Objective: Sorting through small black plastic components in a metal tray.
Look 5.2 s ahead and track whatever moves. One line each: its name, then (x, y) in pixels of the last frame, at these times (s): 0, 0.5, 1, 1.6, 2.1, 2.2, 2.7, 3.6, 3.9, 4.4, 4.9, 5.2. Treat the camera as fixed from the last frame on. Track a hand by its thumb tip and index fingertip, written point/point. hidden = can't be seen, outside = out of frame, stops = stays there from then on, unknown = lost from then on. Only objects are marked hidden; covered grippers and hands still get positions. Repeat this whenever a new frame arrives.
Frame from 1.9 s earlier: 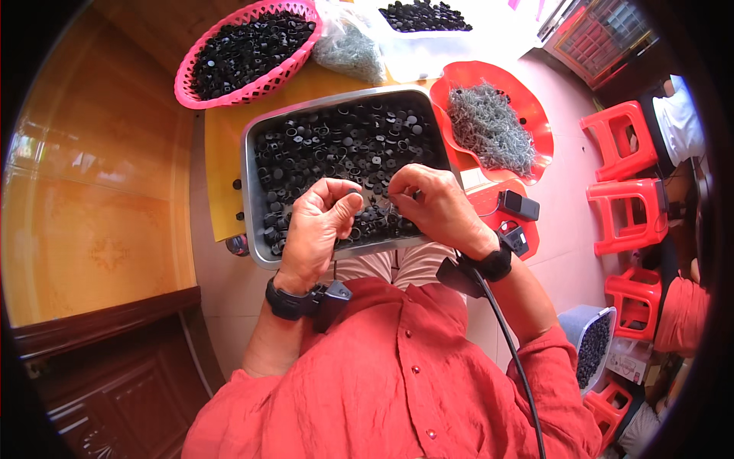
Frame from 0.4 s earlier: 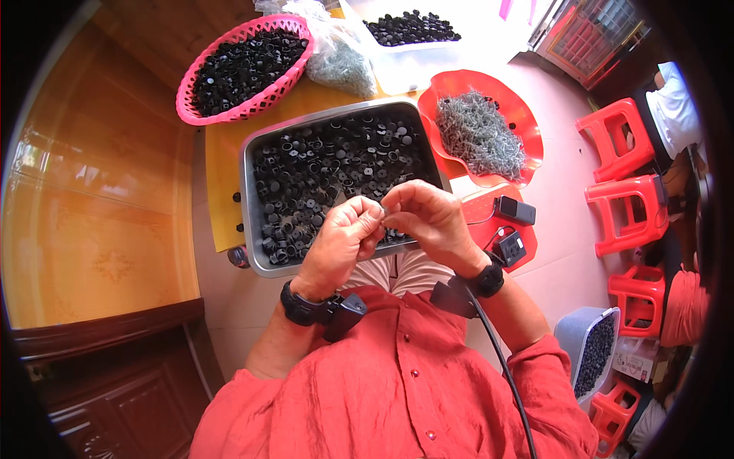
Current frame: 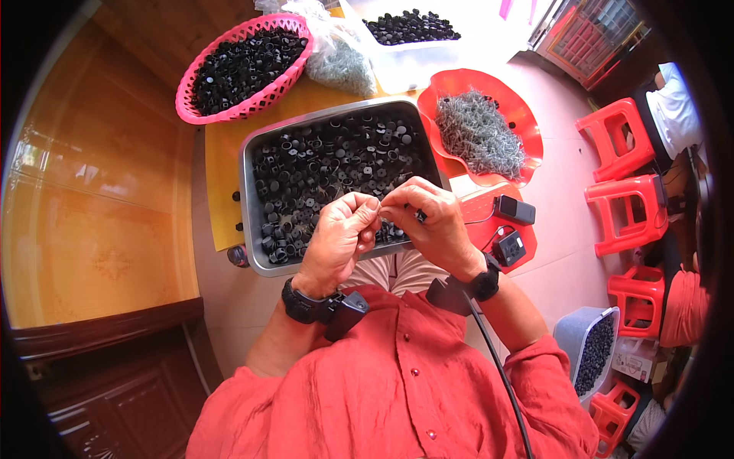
small black plastic cap: hidden (380, 212) (377, 221) (377, 225) (397, 217) (404, 214) (431, 213) (389, 214) (389, 208) stops
left hand: (371, 202)/(376, 209) (378, 213)/(382, 204) (381, 229)/(381, 216) (385, 235)/(379, 219) (399, 227)/(396, 200) (384, 218)/(379, 189) (371, 233)/(367, 221) (358, 211)/(370, 200) (365, 219)/(372, 205) (375, 221)/(375, 211) (372, 220)/(371, 211) (369, 217)/(370, 209)
right hand: (389, 211)/(389, 200) (401, 206)/(402, 202) (393, 219)/(395, 215) (395, 220)/(386, 219) (411, 211)/(392, 217) (419, 209)/(403, 208) (445, 209)/(428, 207) (398, 213)/(390, 207) (395, 212)/(390, 203) stops

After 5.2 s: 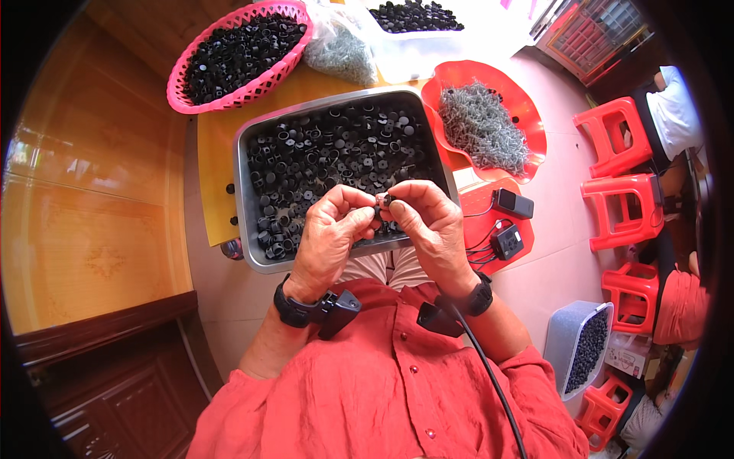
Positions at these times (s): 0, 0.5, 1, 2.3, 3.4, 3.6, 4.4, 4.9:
small black plastic cap: (387, 201) (389, 202) (393, 203) (391, 203) (391, 215) (391, 213) stops
left hand: (370, 211)/(371, 203) (372, 215)/(371, 200) (378, 212)/(378, 199) (365, 209)/(374, 196) (383, 219)/(383, 206) (386, 215)/(384, 201) stops
right hand: (393, 208)/(391, 194) (394, 209)/(390, 197) (398, 210)/(395, 196) (396, 208)/(397, 197) (400, 216)/(398, 211) (403, 211)/(399, 208) stops

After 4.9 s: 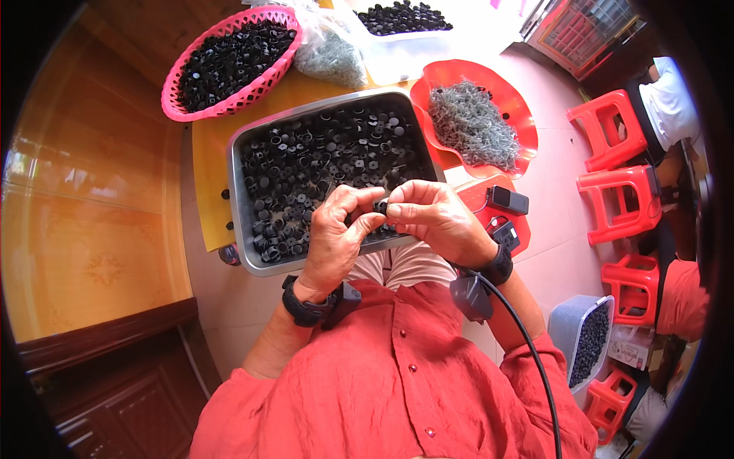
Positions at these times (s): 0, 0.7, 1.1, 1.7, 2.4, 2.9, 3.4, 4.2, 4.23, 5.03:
small black plastic cap: (383, 208) (385, 217) (388, 224) (388, 226) (390, 218) (392, 226) (395, 222) hidden hidden hidden
round black plastic cap: (380, 207) (381, 217) (385, 223) (385, 225) (386, 218) (387, 225) (390, 222) hidden hidden hidden
left hand: (381, 218)/(381, 201) (387, 226)/(386, 212) (383, 231)/(386, 217) (391, 235)/(389, 220) (390, 230)/(391, 214) (389, 236)/(392, 221) (394, 234)/(396, 220) (364, 212)/(369, 195) (363, 211)/(369, 195) (344, 189)/(356, 181)
right hand: (397, 208)/(393, 205) (397, 216)/(396, 211) (396, 224)/(399, 215) (396, 228)/(403, 212) (399, 219)/(400, 214) (400, 229)/(404, 220) (402, 223)/(409, 213) (453, 89)/(433, 81) (455, 87)/(433, 78) (390, 196)/(390, 187)

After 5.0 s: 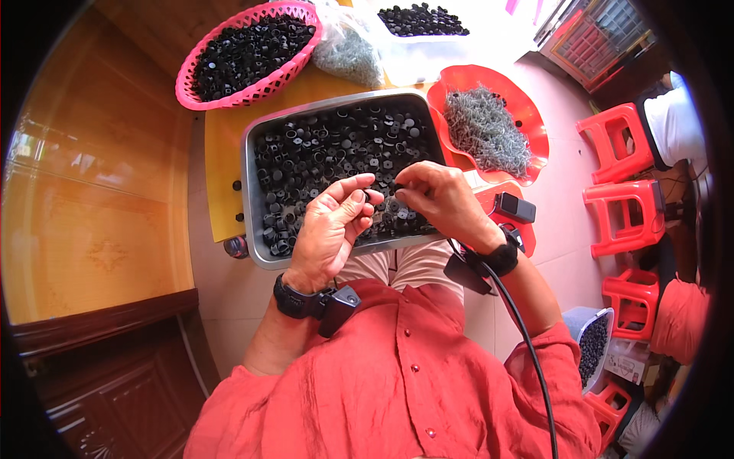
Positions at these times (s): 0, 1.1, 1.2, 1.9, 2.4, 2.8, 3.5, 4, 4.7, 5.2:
small black plastic cap: (367, 196) (360, 195) (359, 194) (388, 203) (401, 209) (404, 213) (402, 217) (404, 226) (422, 217) (439, 205)
thin wire spring: hidden hidden hidden (402, 196) (413, 207) (413, 214) hidden hidden hidden hidden
left hand: (359, 186)/(370, 179) (348, 187)/(357, 186) (348, 187)/(357, 186) (378, 203)/(385, 190) (394, 210)/(397, 194) (407, 222)/(402, 193) (396, 226)/(402, 190) (395, 230)/(410, 197) (414, 226)/(403, 181) (340, 211)/(340, 190)
right hand: (403, 196)/(404, 187) (399, 208)/(396, 203) (399, 208)/(396, 203) (415, 206)/(405, 200) (428, 218)/(418, 203) (421, 222)/(416, 210) (415, 220)/(416, 213) (417, 222)/(421, 219) (435, 208)/(420, 219) (454, 204)/(442, 201)

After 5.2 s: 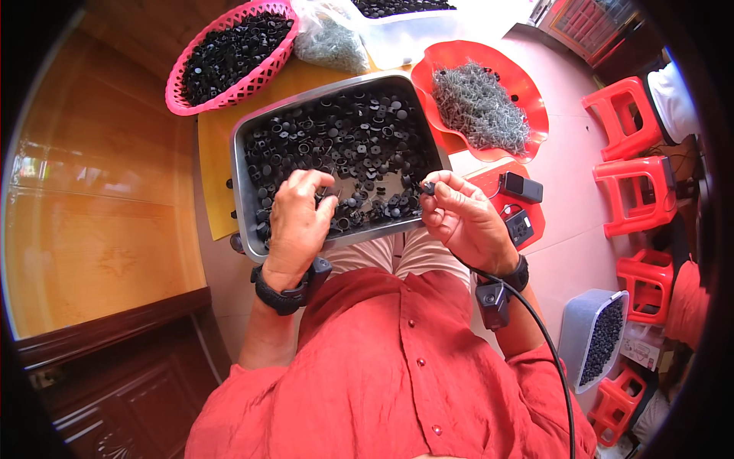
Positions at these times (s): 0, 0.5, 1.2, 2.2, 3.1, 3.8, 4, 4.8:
small black plastic cap: (428, 188) (449, 198) (398, 204) (395, 192) (387, 201) (382, 208) (385, 208) (391, 211)
left hand: (330, 201)/(328, 180) (343, 208)/(332, 198) (381, 212)/(376, 203) (374, 214)/(383, 200) (362, 205)/(371, 192) (367, 210)/(373, 197) (374, 215)/(372, 192) (386, 223)/(377, 187)
right hand: (443, 186)/(431, 183) (462, 196)/(448, 190) (417, 210)/(407, 196) (409, 197)/(400, 186) (395, 212)/(393, 196) (388, 218)/(389, 204) (393, 214)/(395, 206) (405, 213)/(402, 203)

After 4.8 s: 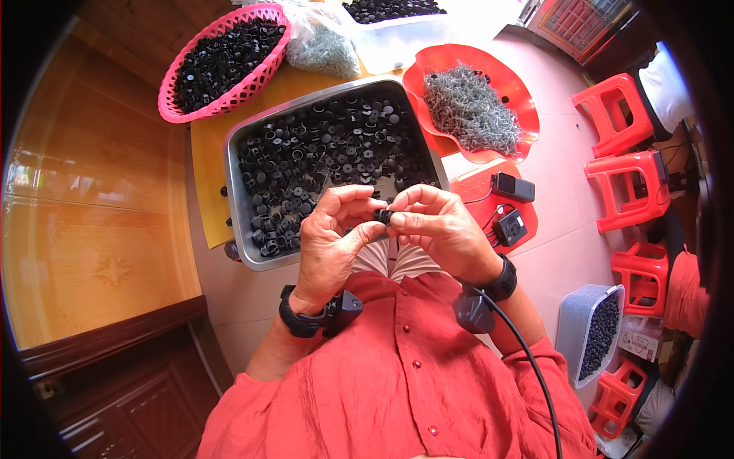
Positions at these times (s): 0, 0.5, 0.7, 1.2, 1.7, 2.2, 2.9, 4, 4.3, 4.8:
small black plastic cap: (387, 216) (388, 219) (388, 218) (389, 218) (392, 224) (392, 231) (396, 145) hidden hidden hidden
round black plastic cap: (382, 216) (383, 219) (384, 217) (384, 217) (388, 223) (387, 230) (394, 143) hidden hidden hidden
left hand: (382, 227)/(372, 192) (381, 228)/(369, 191) (381, 228)/(370, 190) (385, 227)/(375, 193) (387, 233)/(382, 197) (384, 236)/(384, 204) (383, 138)/(392, 132) (350, 176)/(345, 161) (348, 183)/(343, 179) (349, 228)/(344, 219)
right hand: (401, 217)/(398, 207) (404, 223)/(400, 212) (406, 218)/(400, 208) (403, 220)/(401, 212) (404, 226)/(404, 221) (398, 229)/(402, 222) (391, 230)/(396, 216) (388, 195)/(388, 187) (390, 189)/(390, 188) (386, 186)/(388, 184)

